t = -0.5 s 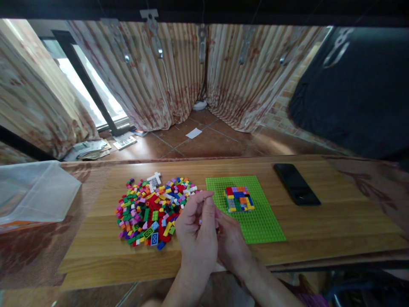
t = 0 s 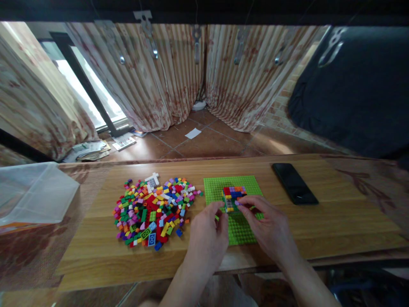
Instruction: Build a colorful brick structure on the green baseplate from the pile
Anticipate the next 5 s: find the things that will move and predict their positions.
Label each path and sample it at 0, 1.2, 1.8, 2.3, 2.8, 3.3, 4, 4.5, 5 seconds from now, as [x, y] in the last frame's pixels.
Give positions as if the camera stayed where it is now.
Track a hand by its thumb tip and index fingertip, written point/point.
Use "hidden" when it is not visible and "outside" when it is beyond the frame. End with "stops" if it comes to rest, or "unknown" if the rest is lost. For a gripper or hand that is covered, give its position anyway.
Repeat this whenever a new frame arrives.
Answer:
small purple brick: [236, 203] [237, 216] [241, 205] [241, 204] [243, 207] stops
left hand: [225, 215]/[228, 206] [225, 215]/[231, 208] [240, 224]/[241, 205] [241, 225]/[241, 206] [241, 226]/[239, 206] [240, 229]/[238, 206] [248, 228]/[238, 205] [249, 233]/[239, 205] unknown
right hand: [241, 206]/[238, 206] [241, 217]/[234, 216] [246, 206]/[238, 201] [247, 205]/[243, 203] [250, 200]/[249, 195] [244, 200]/[250, 189] [255, 191]/[252, 191] [242, 198]/[246, 192] [216, 229]/[208, 220]

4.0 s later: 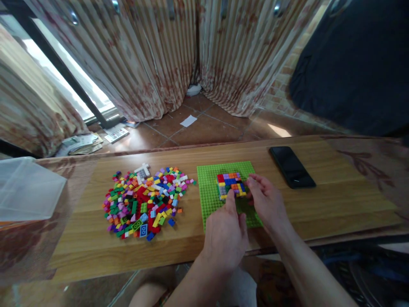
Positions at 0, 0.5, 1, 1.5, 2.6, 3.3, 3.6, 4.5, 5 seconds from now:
small dark blue brick: [171, 222] [171, 222] [171, 222] hidden hidden [244, 192] [237, 194] [237, 194] hidden
right hand: [248, 177]/[246, 177] [235, 185]/[240, 179] [206, 218]/[199, 209] unknown

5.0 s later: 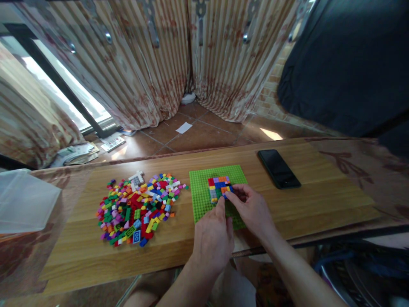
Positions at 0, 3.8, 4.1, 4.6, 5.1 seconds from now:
small light blue brick: hidden [187, 191] [222, 191] stops
left hand: [227, 219]/[224, 198] [194, 211]/[200, 197] [203, 208]/[203, 193] [217, 214]/[216, 194] [220, 216]/[216, 192]
right hand: [226, 192]/[229, 189] [190, 200]/[186, 192] [220, 183]/[221, 176] [219, 191]/[218, 189] [225, 185]/[223, 180]

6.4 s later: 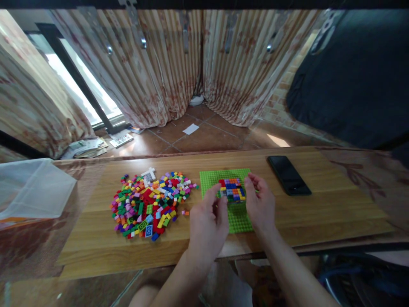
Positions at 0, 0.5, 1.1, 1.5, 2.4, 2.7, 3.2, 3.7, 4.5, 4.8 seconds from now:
blue rectangular brick with pale rim: [149, 230] [149, 230] [149, 230] [149, 230] [149, 230] [149, 230] [152, 228] [159, 222] hidden hidden
left hand: [224, 200]/[224, 188] [152, 182]/[151, 182] [115, 193]/[110, 190] [113, 195]/[109, 189] [99, 202]/[93, 196] [101, 202]/[97, 193] [102, 201]/[99, 192] [102, 201]/[99, 191] [98, 202]/[94, 194] [97, 203]/[93, 195]
right hand: [247, 179]/[246, 176] [203, 212]/[195, 208] [182, 221]/[177, 218] [168, 228]/[164, 223] [153, 249]/[147, 240] [148, 241]/[145, 231] [151, 233]/[147, 226] [166, 224]/[158, 218] [148, 232]/[139, 227] [150, 231]/[147, 230]

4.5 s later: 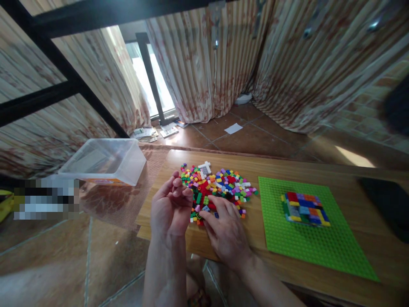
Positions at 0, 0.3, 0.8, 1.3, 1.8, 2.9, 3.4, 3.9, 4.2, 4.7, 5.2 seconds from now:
left hand: [176, 181]/[176, 173] [176, 181]/[175, 174] [176, 182]/[176, 174] [177, 181]/[177, 174] [198, 181]/[200, 174] [264, 204]/[263, 199] [290, 228]/[306, 225] [284, 220]/[302, 220] [199, 185]/[199, 179] [198, 186]/[200, 186] [239, 195]/[239, 189]
right hand: [207, 220]/[199, 212] [209, 220]/[205, 218] [233, 201]/[228, 194] [229, 196]/[227, 193] [255, 199]/[252, 190] [250, 212]/[243, 209] [229, 197]/[225, 190] [253, 200]/[246, 193] [249, 195]/[243, 192] stops

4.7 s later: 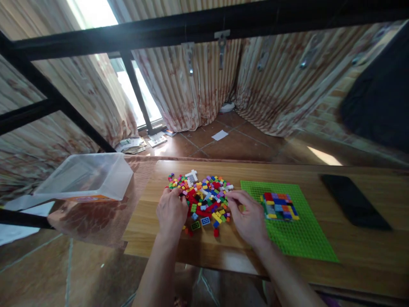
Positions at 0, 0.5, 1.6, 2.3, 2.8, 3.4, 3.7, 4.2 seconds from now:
small black brick: hidden [220, 196] [252, 208] [262, 213] [278, 214] [291, 230] [291, 230] hidden
left hand: [186, 196]/[188, 195] [222, 201]/[223, 196] [255, 209]/[254, 205] [262, 213]/[264, 213] [276, 215]/[280, 217] [283, 210]/[287, 211] [286, 221]/[293, 226] [289, 225]/[295, 226]
right hand: [231, 199]/[225, 198] [230, 202]/[225, 199] [258, 214]/[251, 208] [288, 211]/[282, 208] [309, 195]/[307, 196] [304, 197]/[300, 197] [311, 197]/[309, 197] [314, 197]/[311, 197]

